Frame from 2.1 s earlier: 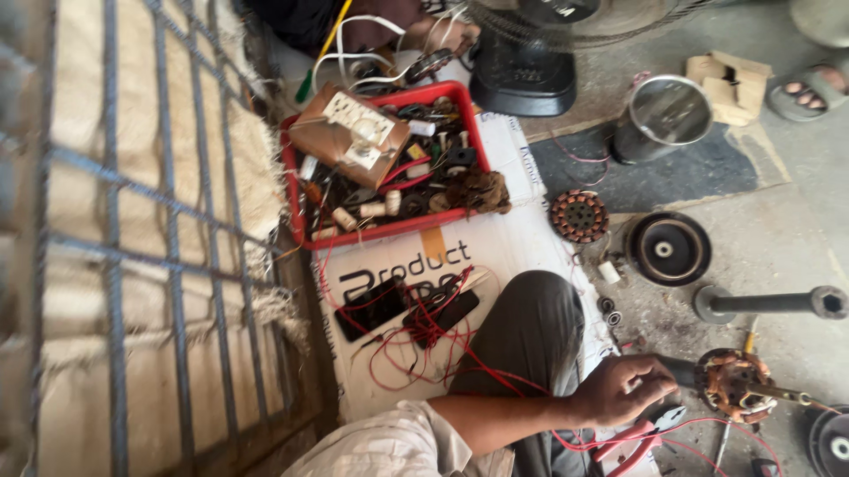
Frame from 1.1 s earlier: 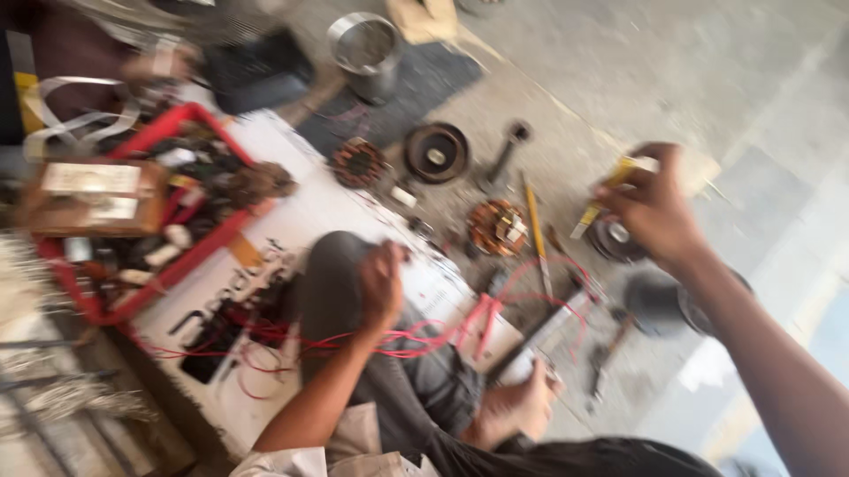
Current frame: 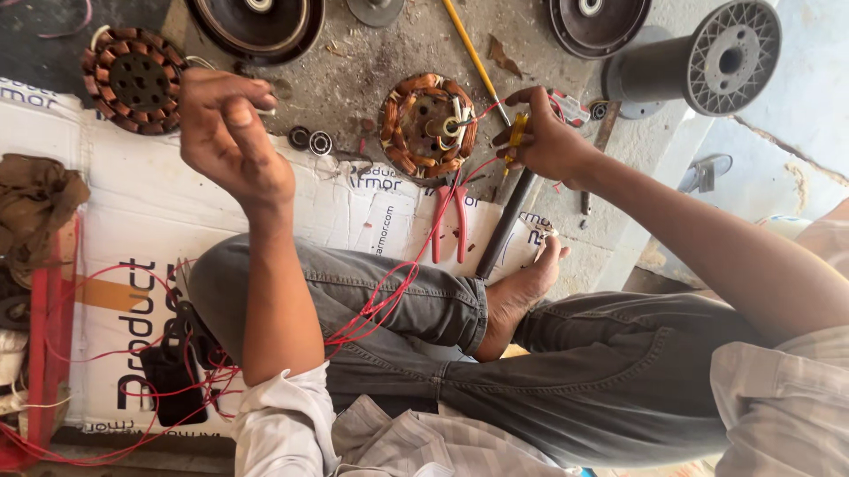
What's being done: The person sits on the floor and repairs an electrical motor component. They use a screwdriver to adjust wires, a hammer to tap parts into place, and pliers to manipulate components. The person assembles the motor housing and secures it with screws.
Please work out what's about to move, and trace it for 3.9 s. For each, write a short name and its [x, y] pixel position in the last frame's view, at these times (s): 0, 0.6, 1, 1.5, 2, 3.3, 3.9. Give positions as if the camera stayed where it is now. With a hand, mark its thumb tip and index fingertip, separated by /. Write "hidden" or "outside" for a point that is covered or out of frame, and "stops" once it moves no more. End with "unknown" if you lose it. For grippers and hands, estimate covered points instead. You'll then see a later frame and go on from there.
small yellow screwdriver: [515, 139] [466, 154] [466, 154] [470, 162] [438, 267] [89, 443] [144, 373]
left hand: [235, 103]/[256, 92] [223, 118]/[248, 120] [234, 153]/[269, 150] [249, 176]/[258, 168] [425, 228]/[439, 209] [91, 126]/[102, 95] [55, 126]/[77, 94]
right hand: [514, 150]/[513, 102] [603, 153]/[576, 119] [564, 230]/[520, 207] [501, 139]/[495, 137] [485, 263]/[485, 225] [249, 387]/[211, 352] [251, 334]/[244, 298]

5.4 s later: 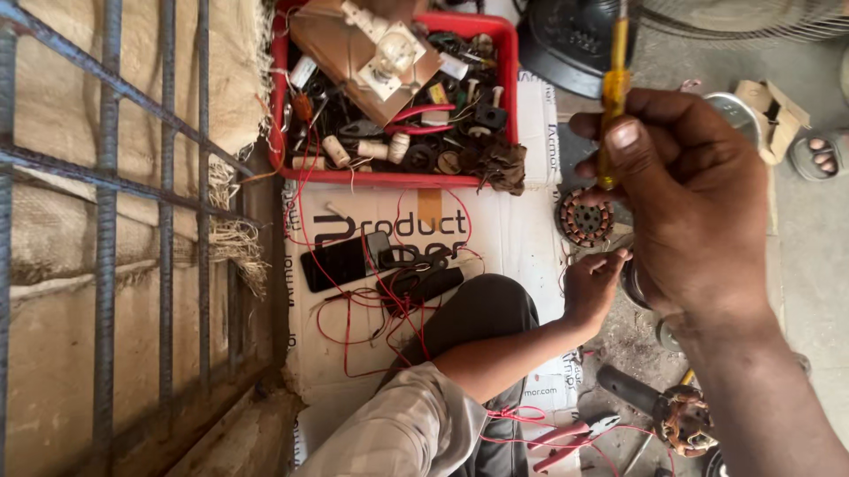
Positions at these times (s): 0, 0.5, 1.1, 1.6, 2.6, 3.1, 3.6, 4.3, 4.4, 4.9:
small yellow screwdriver: [614, 93] [659, 74] outside outside outside stops
left hand: [622, 252]/[627, 257] [633, 248]/[640, 255] [653, 282]/[650, 281] [660, 313]/[656, 332] [645, 296]/[636, 313] [661, 297]/[645, 310] [663, 291]/[656, 299] [766, 355]/[738, 355] [792, 451]/[784, 430] outside
right hand: [621, 127]/[613, 106] [660, 114]/[655, 93] outside outside outside outside outside outside outside outside

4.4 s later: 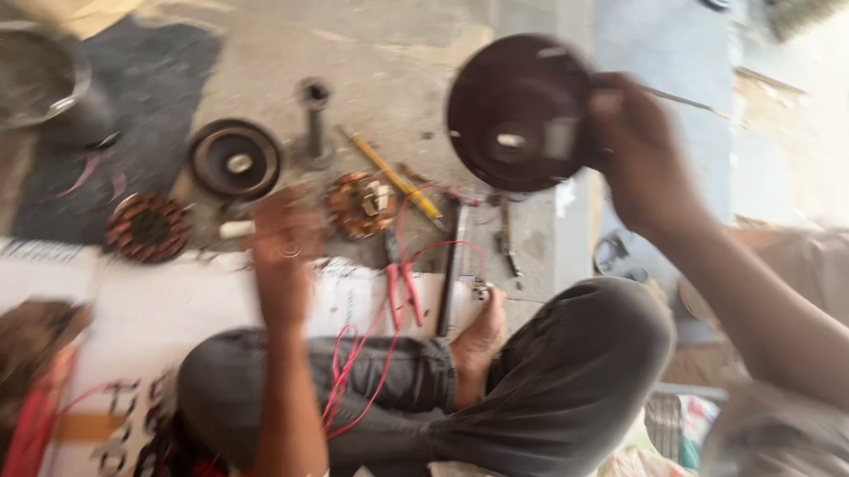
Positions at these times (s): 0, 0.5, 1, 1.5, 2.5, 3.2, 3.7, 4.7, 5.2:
maroon motor cover: [520, 114] [439, 202] [417, 210] [411, 209] [411, 228] [411, 224] [276, 212] [363, 222] [359, 221]
copper-wound stator with shaft: [362, 204] [362, 204] [362, 204] [362, 204] [362, 204] [413, 220] [230, 219] [360, 218] [367, 222]
plain grey metal pipe: hidden hidden hidden hidden hidden hidden [387, 222] [429, 139] [422, 146]
left hand: [303, 216]/[298, 196] [379, 231]/[383, 222] [371, 234]/[375, 221] [364, 230]/[371, 219] [365, 230]/[369, 240] [422, 224]/[410, 210] [248, 213]/[252, 205] [369, 215]/[363, 206] [380, 230]/[371, 216]
right hand: [597, 96]/[580, 82] [498, 181]/[469, 180] [473, 189]/[446, 189] [468, 191]/[441, 194] [444, 225]/[439, 217] [457, 209]/[436, 229] [387, 254]/[387, 219] [444, 141]/[460, 140] [505, 204]/[533, 192]

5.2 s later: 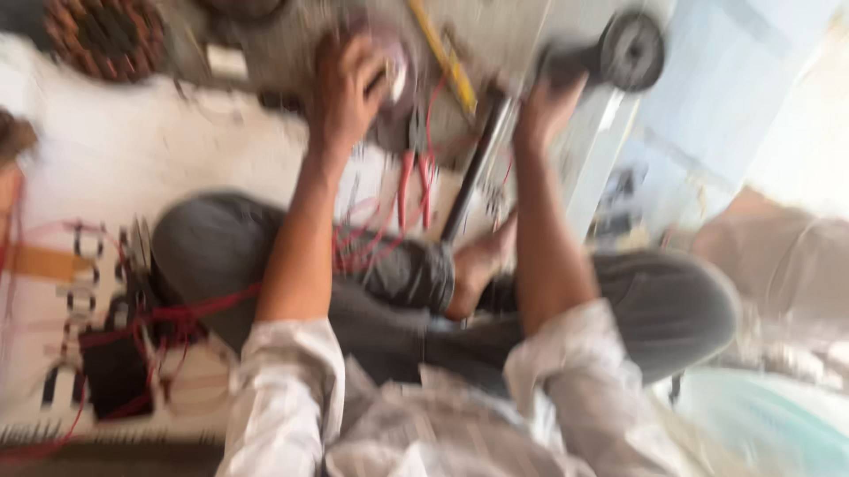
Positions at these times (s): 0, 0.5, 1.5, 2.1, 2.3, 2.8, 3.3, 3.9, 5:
metal-handled hammer: [478, 162] [481, 170] [495, 200] [407, 169] [410, 156] [414, 166] [417, 188] [431, 159] [436, 177]
left hand: [398, 82]/[390, 60] [396, 91]/[367, 43] [368, 47]/[340, 51] [365, 46]/[334, 52] [365, 46]/[334, 56] [366, 47]/[337, 60] [358, 47]/[337, 56] [352, 46]/[336, 42] [359, 48]/[339, 59]
right hand: [545, 81]/[581, 71] [491, 122]/[501, 130] [506, 109]/[543, 77] [403, 133]/[429, 85] [406, 129]/[437, 82] [412, 118]/[441, 75] [399, 119]/[429, 72] [416, 113]/[451, 68] [413, 123]/[443, 88]

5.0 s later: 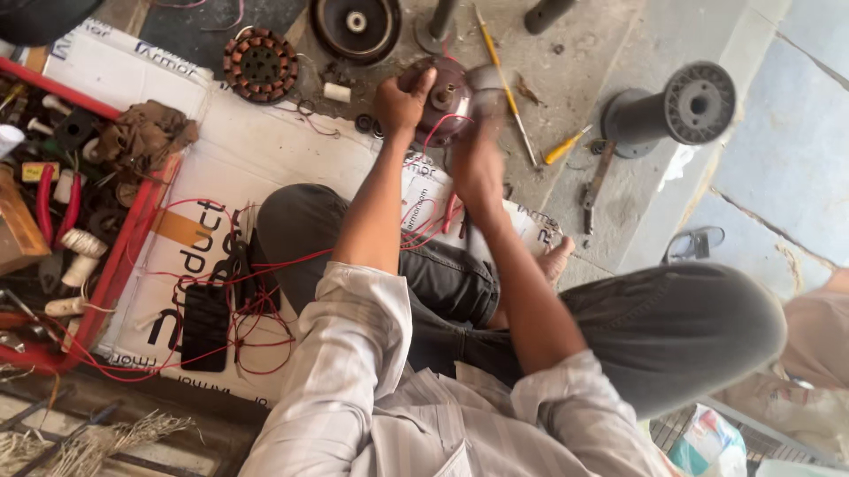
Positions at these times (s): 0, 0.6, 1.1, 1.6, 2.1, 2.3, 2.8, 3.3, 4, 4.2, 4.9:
maroon motor cover: [438, 99] [433, 104] [436, 103] [443, 104] [368, 103] [348, 96] [352, 87] [343, 88] [314, 88] [306, 97] [314, 90]
copper-wound stator with shaft: [447, 94] [440, 97] [447, 95] [417, 101] [380, 108] [358, 103] [366, 90] [346, 83] [324, 88] [320, 94] [324, 95]
metal-handled hammer: [482, 156] [479, 171] [502, 154] [549, 139] [538, 129] [559, 109] stops
left hand: [433, 75]/[415, 84] [429, 76]/[416, 78] [431, 81]/[402, 62] [459, 106]/[454, 86] [346, 80]/[377, 71] [330, 97]/[360, 75] [326, 86]/[351, 64] [316, 85]/[339, 63] [289, 88]/[308, 61] [292, 85]/[316, 60] [314, 83]/[336, 60]
right hand: [470, 134]/[500, 106] [465, 142]/[493, 107] [502, 138]/[535, 120] [549, 122]/[552, 109] [545, 117]/[552, 99] [546, 62]/[559, 40] [559, 37]/[559, 30] [365, 82]/[354, 66] [443, 50]/[423, 27] [497, 160]/[454, 139] [482, 150]/[501, 142]

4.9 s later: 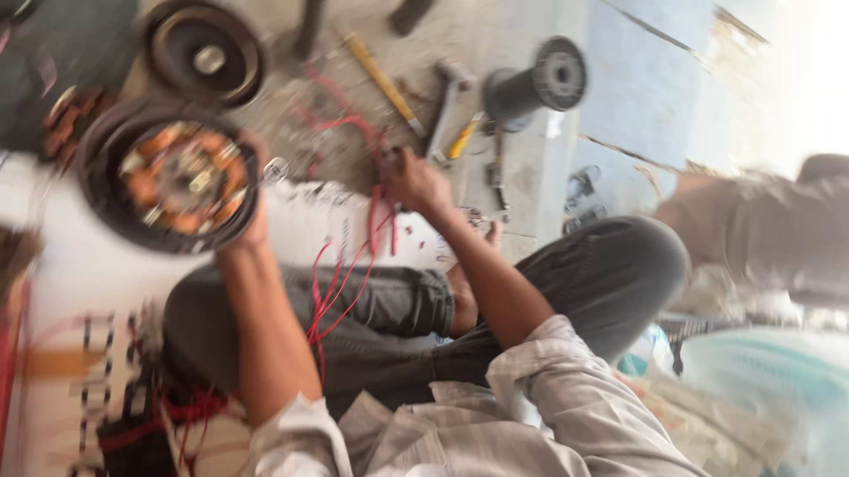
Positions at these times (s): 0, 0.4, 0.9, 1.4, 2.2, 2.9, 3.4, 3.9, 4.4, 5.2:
maroon motor cover: [168, 176] [153, 165] [158, 173] [160, 166] [165, 154] [121, 181] [116, 192] [113, 187] [123, 176] [186, 153]
copper-wound stator with shaft: [184, 178] [167, 169] [159, 168] [159, 160] [175, 151] [127, 183] [122, 188] [123, 182] [135, 165] [196, 124]
long red wire leads: [338, 278] [339, 269] [340, 269] [320, 290] [326, 293] [253, 302] stops
dark metal rotor ring: [206, 53] [206, 53] [206, 53] [206, 53] [206, 53] [206, 53] [206, 53] [207, 71] [292, 7] [185, 135]
left hand: [165, 168]/[184, 134] [159, 158]/[178, 119] [159, 156]/[173, 117] [157, 153]/[174, 115] [150, 153]/[170, 106] [108, 162]/[112, 98] [94, 178]/[108, 113] [90, 174]/[113, 108] [96, 174]/[112, 111] [142, 152]/[177, 107]
right hand: [382, 176]/[398, 161] [396, 168]/[403, 163] [403, 171]/[408, 175] [398, 223]/[398, 218] [281, 324]/[256, 304] [368, 144]/[366, 148] [275, 118]/[285, 123] [223, 106]/[223, 83] [343, 12]/outside [109, 185]/[86, 65]

